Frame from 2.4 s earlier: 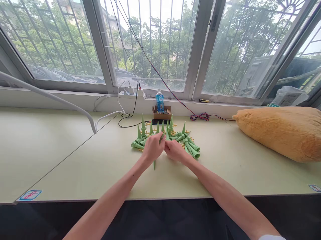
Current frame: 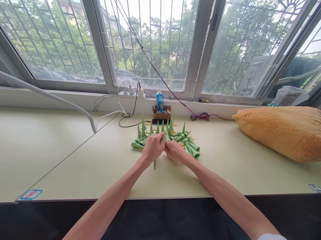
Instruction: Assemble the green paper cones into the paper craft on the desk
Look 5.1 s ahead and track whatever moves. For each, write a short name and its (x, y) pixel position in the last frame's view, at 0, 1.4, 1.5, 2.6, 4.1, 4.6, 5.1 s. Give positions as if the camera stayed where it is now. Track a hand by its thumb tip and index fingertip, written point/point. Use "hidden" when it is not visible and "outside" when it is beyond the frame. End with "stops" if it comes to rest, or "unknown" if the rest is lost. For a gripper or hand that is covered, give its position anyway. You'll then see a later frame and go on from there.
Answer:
green paper cone: (162, 137) (164, 137) (162, 135) (157, 133) (157, 133) (157, 133) (159, 135)
left hand: (165, 136)/(161, 143) (167, 136)/(165, 142) (165, 134)/(164, 139) (162, 130)/(163, 137) (161, 130)/(161, 138) (161, 129)/(164, 133) (165, 133)/(164, 139)
right hand: (164, 146)/(165, 153) (164, 144)/(168, 152) (163, 141)/(167, 148) (166, 137)/(170, 143) (163, 138)/(169, 145) (169, 133)/(169, 142) (170, 132)/(171, 141)

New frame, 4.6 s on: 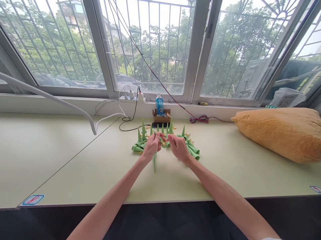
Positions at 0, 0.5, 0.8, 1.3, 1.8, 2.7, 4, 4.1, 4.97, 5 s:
green paper cone: (157, 137) (159, 138) (164, 145) (164, 145) (158, 141) (158, 141) (147, 116) (147, 115) (150, 119) (150, 119)
left hand: (161, 132)/(164, 136) (165, 136)/(165, 142) (169, 146)/(169, 149) (168, 150)/(169, 145) (163, 140)/(163, 141) (162, 142)/(163, 142) (151, 116)/(148, 120) (151, 116)/(149, 121) (155, 119)/(152, 126) (155, 120)/(152, 126)
right hand: (169, 136)/(169, 145) (170, 135)/(171, 144) (165, 139)/(167, 141) (167, 140)/(168, 144) (173, 134)/(174, 139) (174, 135)/(175, 139) (167, 138)/(165, 140) (167, 138)/(165, 141) (165, 140)/(166, 146) (165, 140)/(166, 146)

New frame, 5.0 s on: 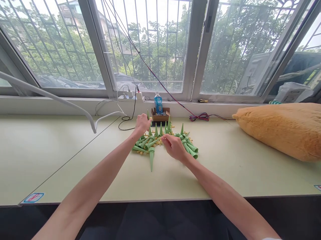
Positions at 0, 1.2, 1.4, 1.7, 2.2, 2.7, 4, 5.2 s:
green paper cone: (151, 158) (151, 158) (151, 158) (151, 158) (151, 158) (151, 158) (150, 147) (149, 135)
left hand: (153, 118)/(151, 125) (154, 123)/(152, 126) (155, 124)/(153, 129) (156, 124)/(153, 129) (153, 122)/(153, 127) (153, 129)/(152, 133) (155, 138)/(155, 141) (158, 137)/(156, 140)
right hand: (163, 139)/(164, 145) (162, 140)/(163, 145) (162, 140)/(163, 146) (162, 141)/(162, 146) (162, 142)/(162, 146) (162, 141)/(163, 146) (160, 152)/(157, 148) (163, 146)/(161, 146)

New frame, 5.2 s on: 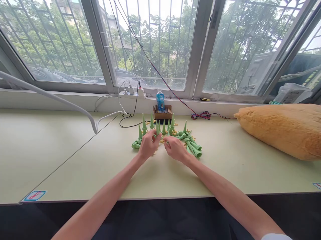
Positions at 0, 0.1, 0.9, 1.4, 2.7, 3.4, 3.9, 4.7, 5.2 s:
left hand: (161, 135)/(159, 138) (161, 135)/(158, 138) (162, 134)/(158, 140) (162, 134)/(159, 138) (163, 135)/(160, 140) (164, 135)/(159, 141) (164, 135)/(158, 141) (167, 141)/(162, 138) (165, 139)/(162, 141)
right hand: (166, 143)/(163, 143) (166, 146)/(162, 145) (165, 148)/(163, 148) (167, 149)/(163, 148) (167, 135)/(164, 136) (167, 136)/(163, 136) (167, 136)/(165, 137) (168, 136)/(166, 139) (168, 137)/(165, 142)

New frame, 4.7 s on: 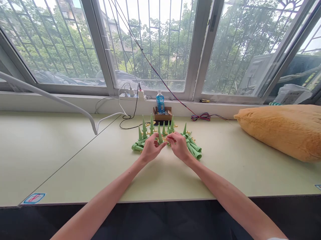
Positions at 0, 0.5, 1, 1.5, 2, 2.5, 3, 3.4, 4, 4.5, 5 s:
left hand: (167, 142)/(162, 139) (165, 140)/(162, 142) (164, 138)/(161, 142) (164, 138)/(161, 144) (164, 138)/(162, 144) (163, 137)/(162, 143) stops
right hand: (168, 138)/(166, 141) (168, 139)/(165, 143) (164, 141)/(162, 142) (165, 141)/(165, 147) (166, 140)/(169, 149) (165, 140)/(169, 148) (165, 142)/(168, 149) (164, 141)/(169, 150) (162, 143)/(165, 148) (164, 141)/(167, 150) (165, 141)/(166, 149)

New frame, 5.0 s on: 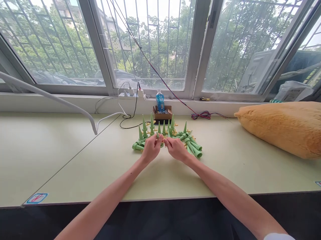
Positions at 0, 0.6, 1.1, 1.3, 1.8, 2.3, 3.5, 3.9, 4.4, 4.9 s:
green paper cone: (158, 137) (160, 139) (162, 140) (163, 140) (167, 144) (166, 144) (167, 138) (167, 138) (165, 138) (164, 142)
left hand: (163, 136)/(163, 141) (161, 136)/(165, 141) (160, 131)/(164, 137) (162, 132)/(166, 139) (168, 139)/(166, 136) (165, 136)/(163, 134) (168, 138)/(169, 145) (170, 144)/(167, 145) (169, 142)/(168, 141) (167, 135)/(167, 139)
right hand: (165, 140)/(167, 148) (166, 139)/(168, 147) (168, 136)/(170, 144) (168, 136)/(170, 144) (170, 135)/(174, 143) (169, 134)/(174, 143) (170, 134)/(174, 142) (171, 134)/(176, 143) (170, 135)/(173, 143) (168, 136)/(172, 143)

